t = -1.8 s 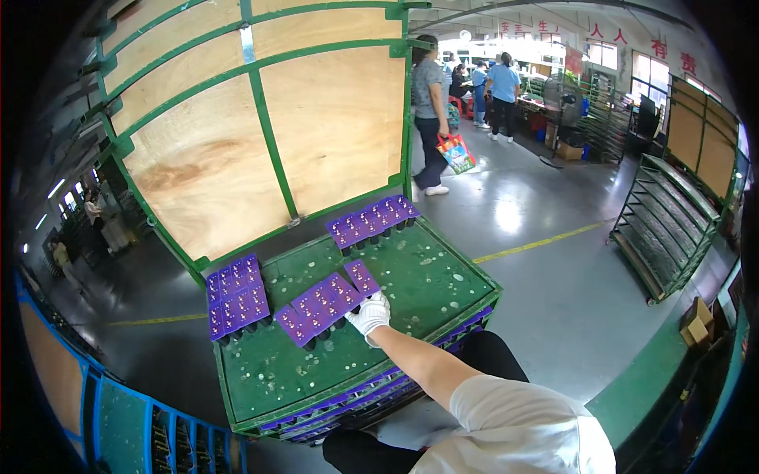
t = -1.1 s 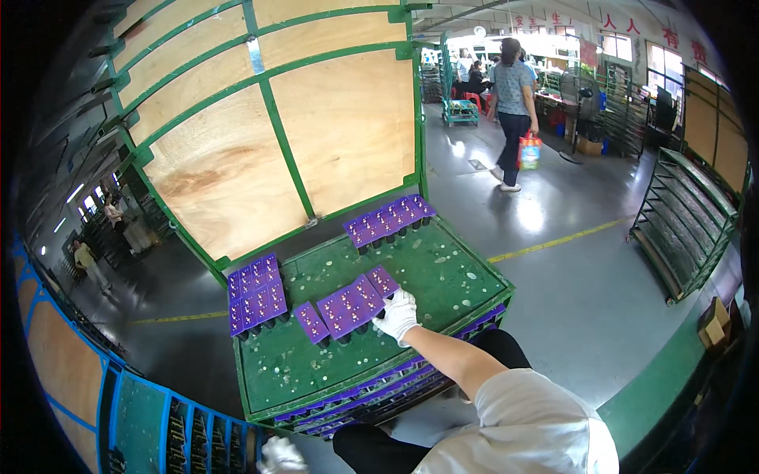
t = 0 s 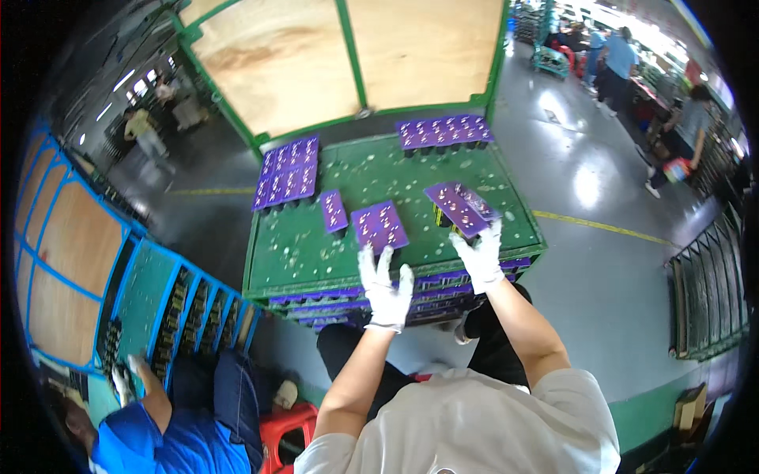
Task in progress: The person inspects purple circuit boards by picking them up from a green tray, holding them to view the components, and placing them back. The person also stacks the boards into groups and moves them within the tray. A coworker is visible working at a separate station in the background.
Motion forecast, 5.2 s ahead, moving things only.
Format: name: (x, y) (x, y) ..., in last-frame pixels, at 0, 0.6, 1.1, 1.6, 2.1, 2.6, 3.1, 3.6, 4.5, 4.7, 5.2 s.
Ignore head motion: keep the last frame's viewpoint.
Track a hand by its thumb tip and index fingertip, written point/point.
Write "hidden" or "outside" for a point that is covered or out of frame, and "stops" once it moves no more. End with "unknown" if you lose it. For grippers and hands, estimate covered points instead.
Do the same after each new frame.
pair of purple circuit boards: (461, 207) (334, 301) (305, 316) (259, 340) (224, 364) (218, 371) (220, 366) (216, 370) (181, 382) (148, 358) hidden
pair of purple circuit boards: (379, 228) (379, 228) (379, 228) (379, 228) (377, 223) (382, 209) (393, 219) (407, 230) (394, 238) (380, 245) (323, 303)
left hand: (406, 268)/(389, 248) (329, 311)/(331, 281) (302, 326)/(308, 299) (248, 347)/(256, 309) (237, 365)/(227, 340) (223, 381)/(216, 352) (224, 375)/(218, 348) (228, 376)/(233, 355) (179, 403)/(175, 375) (195, 380)/(196, 351) (294, 306)/(317, 270)
right hand: (450, 239)/(463, 215) (352, 342)/(348, 299) (348, 352)/(330, 325) (359, 328)/(353, 306) (370, 254)/(393, 230) (380, 233)/(390, 212) (395, 240)/(404, 223) (453, 235)/(425, 200) (384, 255)/(401, 213) (372, 272)/(380, 231) (332, 333)/(329, 293)

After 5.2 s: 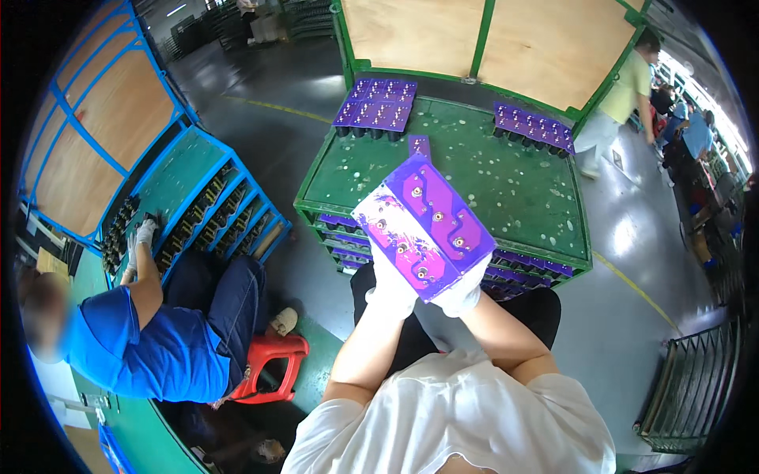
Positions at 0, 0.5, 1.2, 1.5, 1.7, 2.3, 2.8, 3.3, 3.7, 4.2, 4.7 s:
pair of purple circuit boards: (423, 228) (381, 246) (334, 274) (334, 269) (328, 265) (246, 277) (215, 281) (200, 287) (167, 227) hidden hidden
single purple circuit board: (419, 148) (419, 148) (419, 148) (425, 152) (414, 159) (405, 203) (449, 196) (475, 187) (502, 189) (488, 197) (485, 190)
left hand: (376, 224)/(406, 198) (341, 235)/(380, 205) (303, 281)/(315, 262) (302, 274)/(310, 253) (291, 265)/(307, 241) (242, 282)/(250, 254) (213, 282)/(212, 254) (188, 303)/(185, 276) (228, 260)/(240, 242) (401, 203)/(395, 199) (426, 269)/(426, 264)
right hand: (415, 262)/(431, 220) (393, 295)/(391, 265) (408, 179)/(438, 169) (422, 168)/(440, 163) (420, 175)/(433, 166) (415, 229)/(433, 192) (444, 224)/(472, 192) (468, 212)/(491, 193) (483, 206)/(499, 195) (471, 219)/(487, 213) (468, 207)/(483, 206)

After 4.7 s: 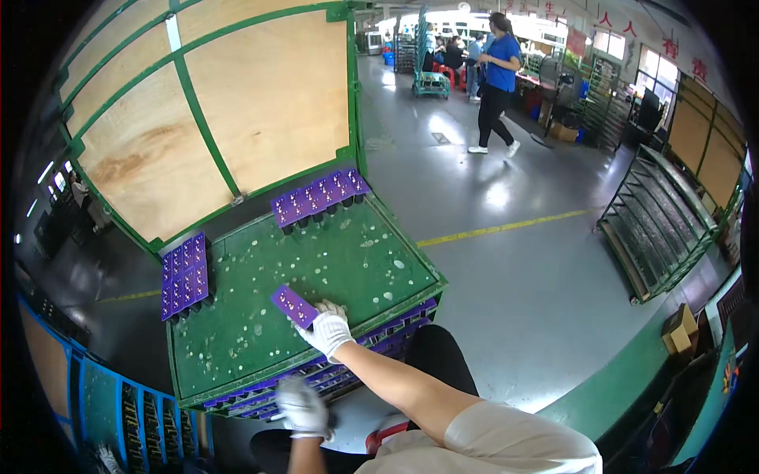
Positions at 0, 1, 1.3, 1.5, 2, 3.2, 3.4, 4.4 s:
single purple circuit board: (295, 306) (300, 309) (289, 307) (289, 309) (296, 308) (246, 279) stops
pair of purple circuit boards: (173, 299) (173, 299) (173, 299) (173, 299) (173, 299) (189, 328) (207, 346) (200, 338)
pair of purple circuit boards: (196, 286) (196, 286) (196, 286) (196, 286) (196, 286) (218, 310) (239, 323) (234, 314)
row of three purple circuit boards: (179, 260) (179, 260) (179, 260) (179, 260) (179, 260) (185, 286) (194, 304) (194, 304)
single purple circuit board: (199, 248) (199, 248) (199, 248) (199, 248) (199, 248) (206, 269) (214, 284) (213, 290)
red plastic stool: (389, 438) (393, 445) (369, 434) (350, 422) (326, 423) stops
left hand: (312, 393)/(309, 389) (377, 436)/(375, 437) (365, 433)/(360, 433) (356, 422)/(352, 422) (239, 385)/(244, 379) (228, 326)/(209, 320) (250, 356)/(236, 350) (222, 342)/(203, 336)
right hand: (299, 323)/(314, 310) (325, 345)/(334, 316) (323, 340)/(329, 314) (319, 334)/(325, 312) (311, 327)/(323, 295) (273, 317)/(286, 283) (285, 354)/(288, 323) (262, 374)/(260, 355)

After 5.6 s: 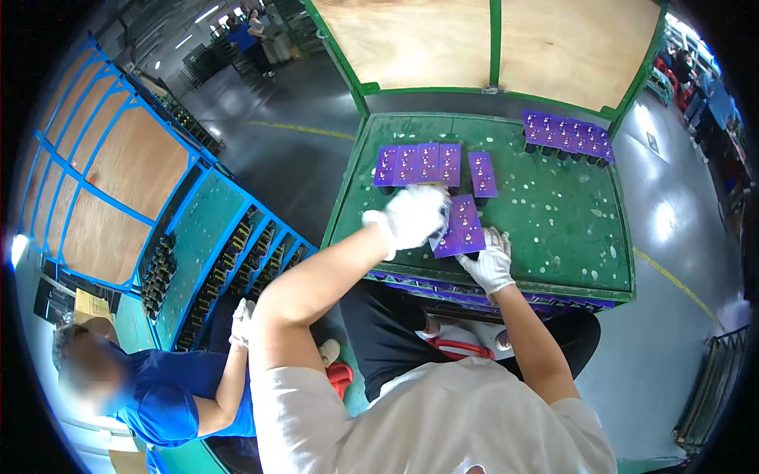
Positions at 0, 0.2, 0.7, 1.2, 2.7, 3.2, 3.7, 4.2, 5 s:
pair of purple circuit boards: (415, 222) (382, 206) (450, 275) (442, 277) (439, 276) (420, 266) (242, 285) (214, 311) (213, 293)
pair of purple circuit boards: (459, 228) (450, 219) (450, 219) (450, 219) (450, 219) (450, 219) (450, 219) (448, 221) (444, 221)
left hand: (427, 233)/(435, 215) (394, 235)/(385, 214) (442, 301)/(434, 265) (417, 299)/(432, 269) (468, 312)/(438, 278) (435, 287)/(401, 262) (251, 294)/(235, 297) (221, 313)/(211, 317) (222, 295)/(207, 300)
right hand: (459, 256)/(479, 229) (473, 261)/(486, 247) (495, 247)/(433, 240) (484, 237)/(427, 235) (477, 235)/(424, 236) (470, 241)/(434, 236) (472, 279)/(483, 262) (457, 261)/(481, 226) (449, 268)/(472, 227)

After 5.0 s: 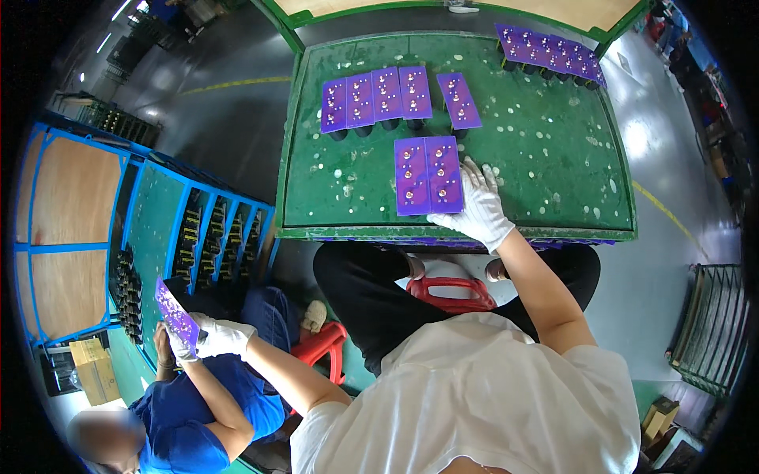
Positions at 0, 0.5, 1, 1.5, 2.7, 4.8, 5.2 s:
pair of purple circuit boards: (428, 175) (427, 173) (427, 176) (431, 178) (447, 189) (425, 249) (405, 252)
left hand: (187, 314)/(175, 325) (189, 311)/(184, 314) (191, 317)/(194, 316) (232, 319)/(216, 303) (417, 186)/(416, 164) (382, 243)/(388, 212) (369, 244)/(388, 219)
right hand: (431, 216)/(452, 164) (424, 216)/(452, 167) (425, 215)/(452, 167) (425, 213)/(451, 168) (439, 214)/(454, 174) (450, 223)/(421, 206) (413, 266)/(411, 208)

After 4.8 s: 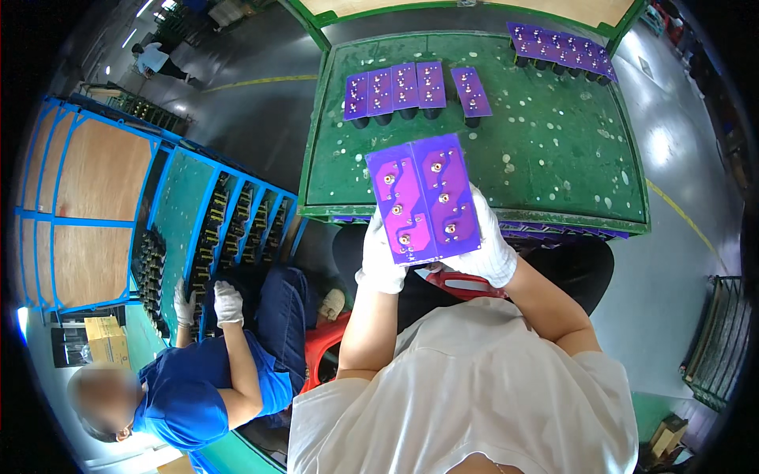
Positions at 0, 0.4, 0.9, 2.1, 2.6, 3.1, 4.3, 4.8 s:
single purple circuit board: (471, 91) (471, 91) (471, 91) (465, 79) (467, 78) (471, 81) (539, 162) (534, 157)
pair of purple circuit boards: (422, 199) (404, 199) (367, 201) (234, 267) (216, 292) (149, 282) hidden hidden
row of three purple circuit boards: (381, 91) (381, 91) (381, 91) (381, 91) (381, 91) (381, 91) (454, 176) (450, 171)
single purple circuit board: (431, 85) (431, 85) (431, 85) (427, 83) (432, 82) (437, 85) (513, 169) (508, 165)
left hand: (395, 218)/(402, 190) (383, 219)/(401, 195) (371, 228)/(383, 206) (249, 269)/(251, 245) (215, 297)/(208, 279) (324, 190)/(318, 181) (452, 215)/(437, 184) (452, 209)/(442, 183)
right hand: (458, 198)/(433, 185) (422, 237)/(423, 186) (417, 248)/(421, 183) (422, 113)/(447, 96) (427, 107)/(451, 93) (437, 115)/(454, 104) (510, 207)/(527, 184) (505, 203)/(527, 182)

